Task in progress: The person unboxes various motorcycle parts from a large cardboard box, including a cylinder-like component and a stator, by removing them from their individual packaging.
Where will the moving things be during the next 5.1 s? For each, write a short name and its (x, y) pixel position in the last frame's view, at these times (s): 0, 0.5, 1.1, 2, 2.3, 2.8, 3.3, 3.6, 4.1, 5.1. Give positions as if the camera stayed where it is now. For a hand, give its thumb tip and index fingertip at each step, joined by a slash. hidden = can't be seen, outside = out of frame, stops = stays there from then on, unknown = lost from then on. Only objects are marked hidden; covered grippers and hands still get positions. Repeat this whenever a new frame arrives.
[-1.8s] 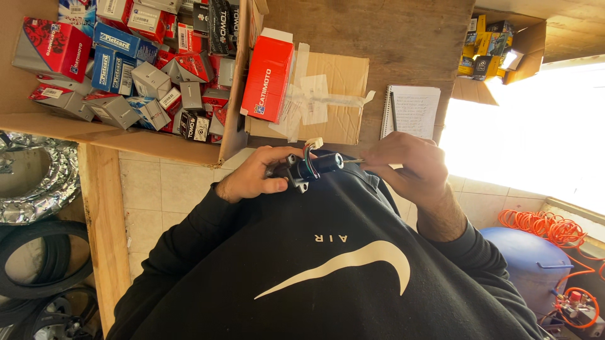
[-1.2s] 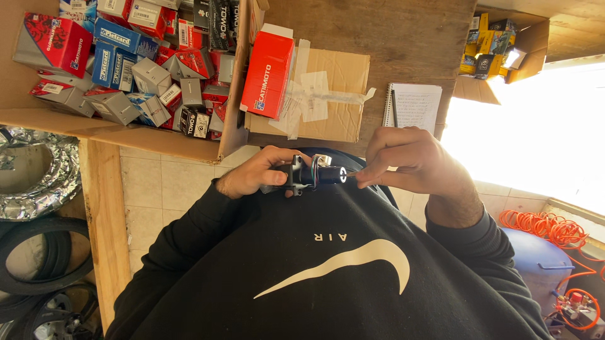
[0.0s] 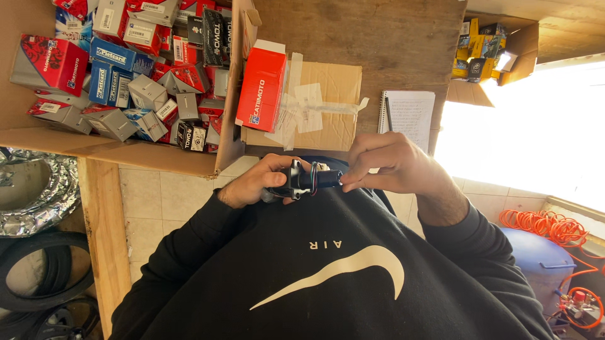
black ignition lock cylinder with wires: (306, 178) (319, 165) (318, 161) (312, 169) (309, 171) (310, 175) (308, 178) (303, 180) (278, 149) (321, 137)
keys with black heads: (347, 178) (370, 156) (370, 156) (361, 169) (354, 170) (355, 177) (355, 183) (350, 182) (360, 163) hidden
small clear plastic bag: hidden (268, 174) hidden hidden hidden hidden hidden hidden (261, 192) (281, 169)
left hand: (285, 182)/(314, 176) (300, 191)/(302, 138) (308, 178)/(306, 151) (304, 180)/(300, 159) (297, 172)/(298, 168) (300, 179)/(298, 168) (305, 192)/(296, 169) (291, 176)/(291, 167) (255, 157)/(265, 151) (310, 171)/(309, 142)
right hand: (338, 190)/(341, 182) (354, 163)/(363, 150) (355, 159)/(365, 154) (346, 171)/(351, 167) (345, 162)/(349, 170) (334, 193)/(338, 169) (350, 172)/(355, 185) (329, 196)/(341, 179) (360, 150)/(367, 134) (337, 142)/(315, 117)

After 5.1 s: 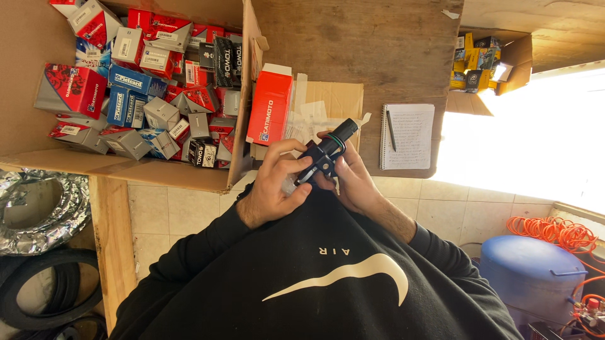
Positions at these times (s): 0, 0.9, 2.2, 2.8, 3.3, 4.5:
black ignition lock cylinder with wires: (326, 152) (399, 171) (257, 274) (270, 268) (283, 260) (267, 303)
small clear plastic bag: (289, 183) (356, 177) (208, 263) (220, 276) (247, 269) (238, 295)
left hand: (317, 185)/(316, 158) (347, 184)/(344, 182) (221, 279)/(226, 282) (235, 304)/(238, 307) (263, 279)/(269, 284) (245, 318)/(249, 315)
right hand: (342, 157)/(320, 133) (407, 192)/(380, 168) (262, 299)/(250, 258) (276, 270)/(254, 247) (295, 273)/(265, 254) (256, 284)/(251, 283)

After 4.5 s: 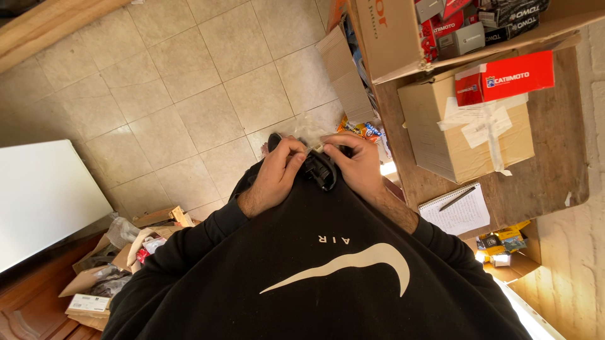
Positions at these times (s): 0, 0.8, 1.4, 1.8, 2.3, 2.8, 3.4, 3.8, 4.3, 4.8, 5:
black ignition lock cylinder with wires: (320, 168) (296, 153) (302, 157) (315, 149) (308, 140) (296, 147) (296, 149) (286, 153) (280, 146) (259, 152) (260, 144)
keys with black heads: hidden (331, 157) (334, 154) (338, 149) (343, 142) (333, 138) (274, 151) (273, 162) hidden hidden hidden
small clear plastic bag: (312, 135) (299, 147) (303, 153) (317, 145) (308, 141) (300, 147) (299, 152) (294, 154) (278, 146) (259, 147) (260, 138)
left hand: (302, 153)/(303, 156) (277, 150)/(278, 143) (286, 164)/(292, 147) (295, 147)/(295, 153) (288, 142)/(280, 151) (310, 178)/(316, 143) (305, 168)/(302, 130) (305, 177)/(296, 131) (297, 174)/(282, 121) (258, 144)/(283, 132) (249, 128)/(264, 139)
right hand: (324, 148)/(323, 143) (312, 161)/(316, 144) (310, 155)/(315, 138) (306, 161)/(312, 134) (327, 143)/(327, 133) (316, 138)/(314, 132) (273, 140)/(275, 131) (264, 148)/(266, 149) (272, 165)/(277, 166) (252, 139)/(259, 127) (260, 141)/(270, 101)

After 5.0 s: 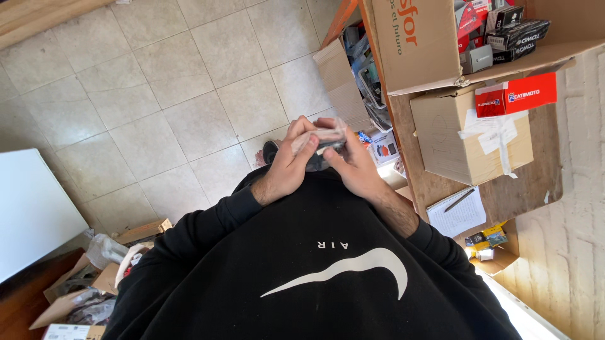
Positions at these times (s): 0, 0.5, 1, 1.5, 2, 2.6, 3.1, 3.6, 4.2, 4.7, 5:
black ignition lock cylinder with wires: (321, 153) (339, 166) (417, 150) (526, 163) (514, 166) (496, 157) (560, 167) (588, 108) (402, 135) (370, 133) (373, 140)
small clear plastic bag: (321, 146) (341, 161) (422, 146) (526, 163) (515, 166) (496, 157) (560, 167) (593, 109) (402, 135) (370, 133) (373, 140)
red and grey Catimoto box: (515, 95) (515, 95) (515, 95) (515, 95) (512, 109) (511, 125) (461, 131) (449, 148) (384, 149) (359, 147) (359, 152)
left hand: (314, 138)/(322, 148) (340, 147)/(335, 137) (413, 174)/(419, 137) (559, 142)/(540, 126) (524, 127)/(555, 91) (536, 115)/(556, 118) (498, 151)/(489, 100) (489, 167)/(478, 104) (398, 173)/(399, 105) (365, 172)/(358, 105) (367, 179)/(358, 110)
right hand: (325, 150)/(332, 111) (369, 135)/(350, 135) (422, 138)/(426, 116) (534, 156)/(533, 151) (529, 151)/(525, 137) (481, 152)/(493, 149) (545, 177)/(536, 166) outside (406, 153)/(411, 115) (376, 166)/(366, 111) (379, 166)/(370, 129)

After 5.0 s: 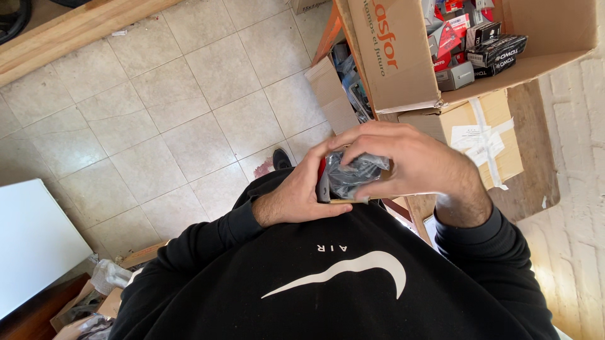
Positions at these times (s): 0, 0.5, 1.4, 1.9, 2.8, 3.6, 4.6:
black ignition lock cylinder with wires: (352, 172) (382, 167) (408, 160) (395, 162) (387, 158) hidden hidden
small clear plastic bag: (352, 172) (382, 167) (408, 159) (394, 161) (387, 158) hidden hidden
red and grey Catimoto box: (343, 178) (368, 175) (392, 165) (385, 160) (384, 159) (393, 155) (381, 162)
left hand: (350, 209)/(338, 142) (381, 204)/(358, 144) (414, 188)/(392, 137) (413, 184)/(382, 121) (394, 191)/(380, 142) (395, 175)/(378, 139) (372, 182)/(366, 150)
right hand: (360, 196)/(348, 162) (394, 197)/(373, 160) (425, 169)/(399, 151) (401, 164)/(395, 153) (438, 157)/(433, 133) (401, 176)/(402, 137) (382, 183)/(377, 157)

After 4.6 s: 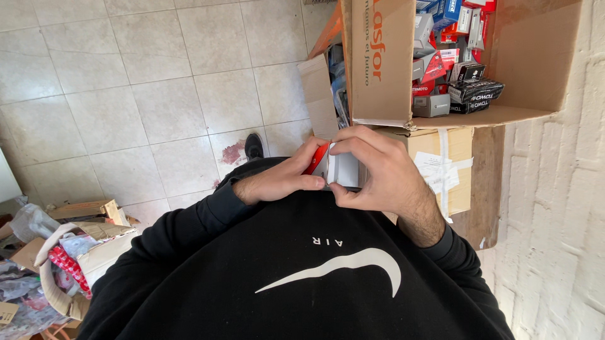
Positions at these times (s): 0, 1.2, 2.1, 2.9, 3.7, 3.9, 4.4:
red and grey Catimoto box: (338, 165) (356, 144) outside outside hidden hidden hidden
left hand: (324, 183)/(328, 151) (330, 143)/(315, 99) outside outside unknown
right hand: (328, 184)/(329, 156) (369, 150)/(362, 114) (137, 61)/outside outside unknown

